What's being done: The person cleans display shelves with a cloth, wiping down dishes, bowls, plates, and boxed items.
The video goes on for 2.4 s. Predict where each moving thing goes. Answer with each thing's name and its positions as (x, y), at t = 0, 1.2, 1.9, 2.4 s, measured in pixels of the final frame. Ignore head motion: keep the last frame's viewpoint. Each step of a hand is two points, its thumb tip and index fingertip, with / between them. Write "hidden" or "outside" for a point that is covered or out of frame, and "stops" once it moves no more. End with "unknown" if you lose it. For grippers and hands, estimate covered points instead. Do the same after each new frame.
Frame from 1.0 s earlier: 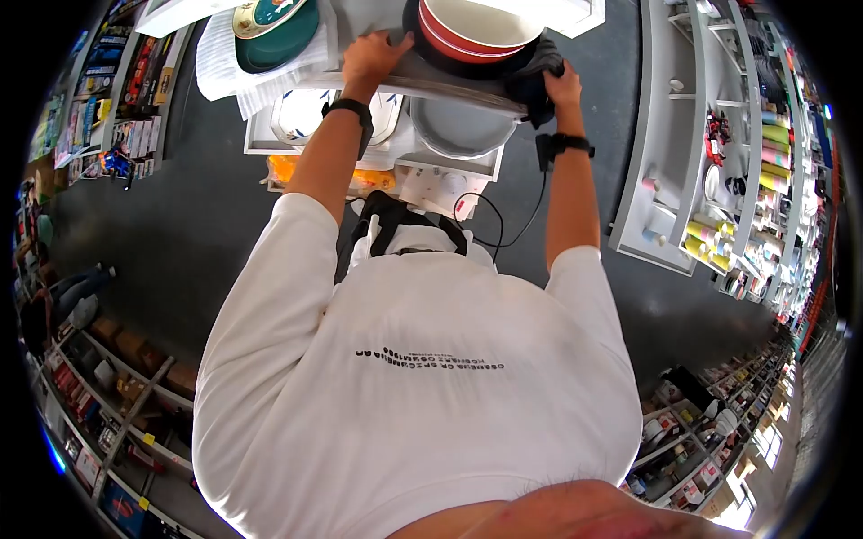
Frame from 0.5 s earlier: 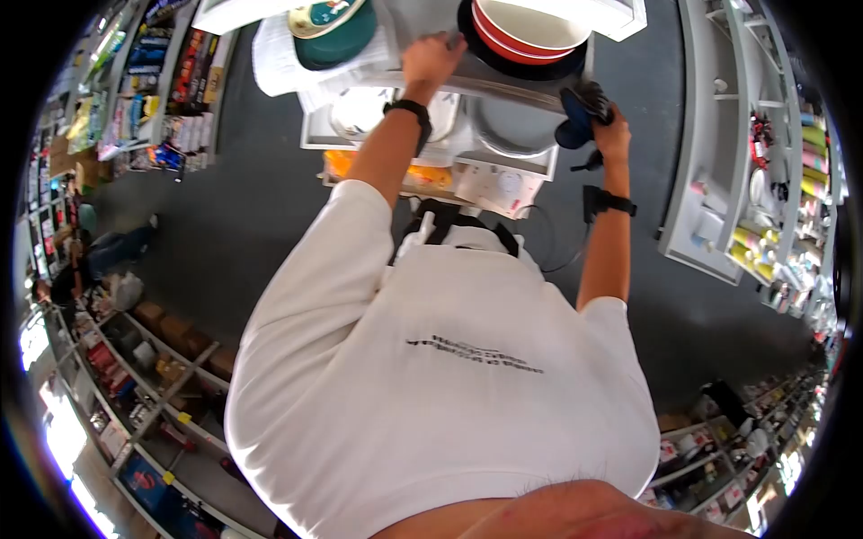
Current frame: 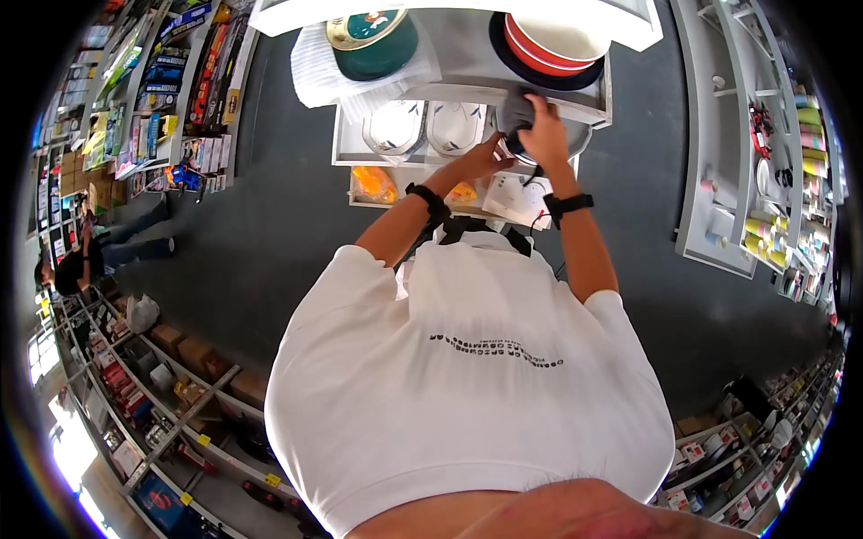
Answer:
dark gray cleaning cloth: (516, 115) (461, 82) (473, 84) (498, 95)
left hand: (512, 158)/(505, 132) (443, 134)/(445, 111) (364, 79)/(378, 75) (381, 88)/(379, 77)
right hand: (522, 126)/(527, 94) (460, 91)/(464, 68) (498, 109)/(479, 90) (494, 122)/(481, 109)

